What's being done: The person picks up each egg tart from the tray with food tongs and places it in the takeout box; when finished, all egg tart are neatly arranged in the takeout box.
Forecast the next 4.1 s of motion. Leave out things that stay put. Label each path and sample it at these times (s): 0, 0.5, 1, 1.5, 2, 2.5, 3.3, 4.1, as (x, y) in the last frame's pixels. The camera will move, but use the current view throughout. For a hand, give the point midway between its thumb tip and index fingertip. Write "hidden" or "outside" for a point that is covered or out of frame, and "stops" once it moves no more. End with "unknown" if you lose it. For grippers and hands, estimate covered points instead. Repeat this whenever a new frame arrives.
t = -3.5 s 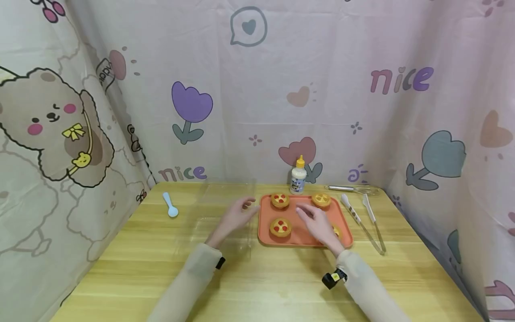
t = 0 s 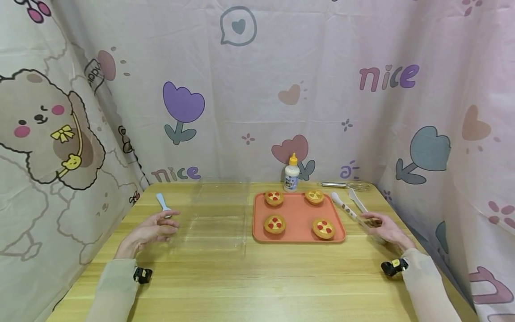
metal food tongs with white tips: (357, 212) (361, 211) (361, 209) (360, 209) (362, 205) (358, 209) (357, 228) (357, 230)
right hand: (362, 227) (368, 222) (368, 219) (368, 220) (373, 214) (369, 217) (370, 233) (371, 234)

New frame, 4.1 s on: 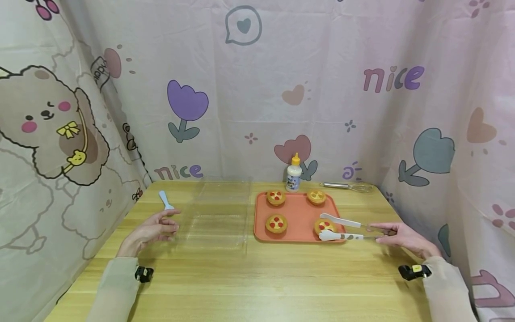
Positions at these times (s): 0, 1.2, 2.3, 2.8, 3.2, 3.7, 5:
metal food tongs with white tips: (359, 231) (356, 228) (335, 217) (316, 214) (302, 212) (291, 211) (263, 213)
egg tart with red topping: (325, 229) (323, 224) (302, 211) (282, 209) (270, 208) (260, 208) (233, 211)
right hand: (372, 235) (369, 232) (346, 221) (325, 218) (309, 216) (299, 214) (269, 215)

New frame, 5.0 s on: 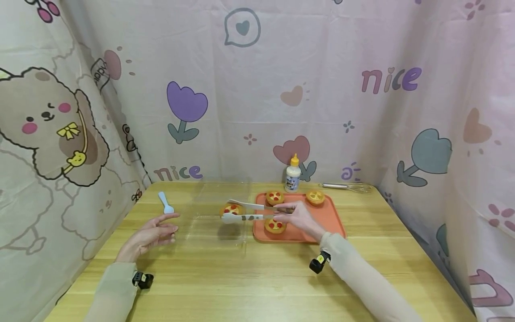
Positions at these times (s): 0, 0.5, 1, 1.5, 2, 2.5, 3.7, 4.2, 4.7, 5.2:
metal food tongs with white tips: (262, 213) (252, 212) (243, 212) (235, 213) (230, 215) (229, 214) (236, 212) stops
egg tart with red topping: (232, 212) (222, 213) (214, 212) (206, 216) (203, 217) stops
right hand: (268, 215) (258, 213) (248, 213) (239, 215) (233, 216) (231, 215) (239, 214) stops

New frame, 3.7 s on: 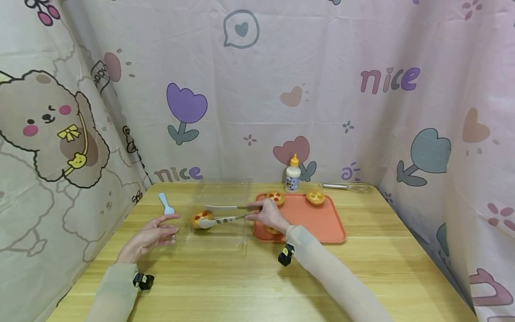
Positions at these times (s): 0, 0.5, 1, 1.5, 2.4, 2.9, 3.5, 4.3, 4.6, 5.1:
metal food tongs with white tips: (236, 213) (236, 213) (232, 214) (233, 214) (235, 213) (236, 212) (250, 211) (276, 207) (286, 205) (301, 205)
right hand: (239, 214) (239, 214) (236, 215) (236, 216) (238, 215) (240, 214) (255, 213) (282, 208) (293, 207) (308, 208)

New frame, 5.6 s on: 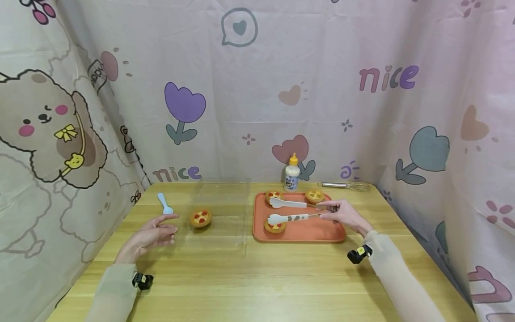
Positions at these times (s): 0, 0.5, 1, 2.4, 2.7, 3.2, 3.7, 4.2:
metal food tongs with white tips: (307, 211) (307, 216) (307, 219) (306, 217) (305, 216) (302, 214) (299, 212) (291, 211)
egg tart with red topping: (274, 225) (274, 225) (274, 225) (273, 220) (272, 218) (269, 215) (266, 211) (258, 211)
right hand: (314, 213) (315, 218) (315, 221) (313, 220) (313, 219) (311, 216) (308, 214) (299, 213)

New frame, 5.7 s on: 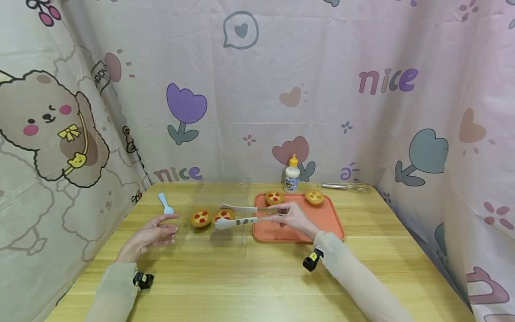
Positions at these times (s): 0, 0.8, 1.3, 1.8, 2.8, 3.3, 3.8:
metal food tongs with white tips: (255, 215) (243, 220) (239, 224) (243, 224) stops
egg tart with red topping: (224, 217) (212, 226) (208, 232) (210, 233) (207, 233) stops
right hand: (262, 215) (248, 221) (244, 224) (247, 223) stops

